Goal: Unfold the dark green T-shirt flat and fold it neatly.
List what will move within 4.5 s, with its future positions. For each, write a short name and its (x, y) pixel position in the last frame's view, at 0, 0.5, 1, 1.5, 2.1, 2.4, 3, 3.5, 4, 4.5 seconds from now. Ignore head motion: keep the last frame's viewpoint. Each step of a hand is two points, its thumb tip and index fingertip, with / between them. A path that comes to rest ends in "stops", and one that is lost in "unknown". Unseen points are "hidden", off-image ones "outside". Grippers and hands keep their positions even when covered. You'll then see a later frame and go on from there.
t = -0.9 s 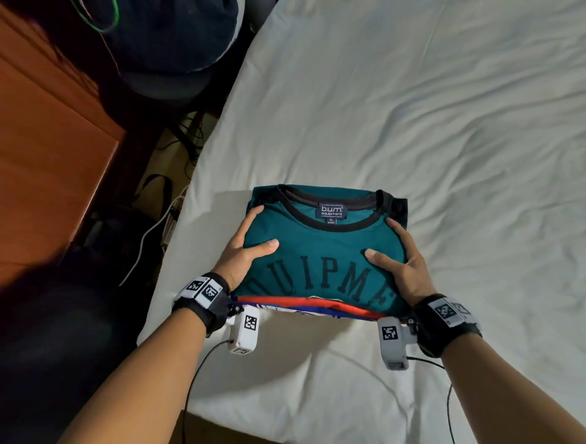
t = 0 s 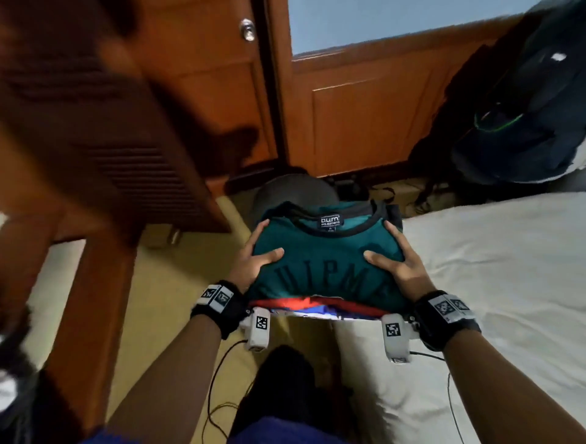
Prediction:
stack of folded T-shirts with dark green top: (327, 264) (127, 251) outside outside outside (2, 258) outside outside outside outside
left hand: (286, 253)/(272, 223) (59, 267)/(37, 252) outside outside outside outside outside outside outside outside
right hand: (368, 257)/(382, 225) (134, 221)/(140, 190) outside outside outside outside outside (3, 242)/outside outside outside

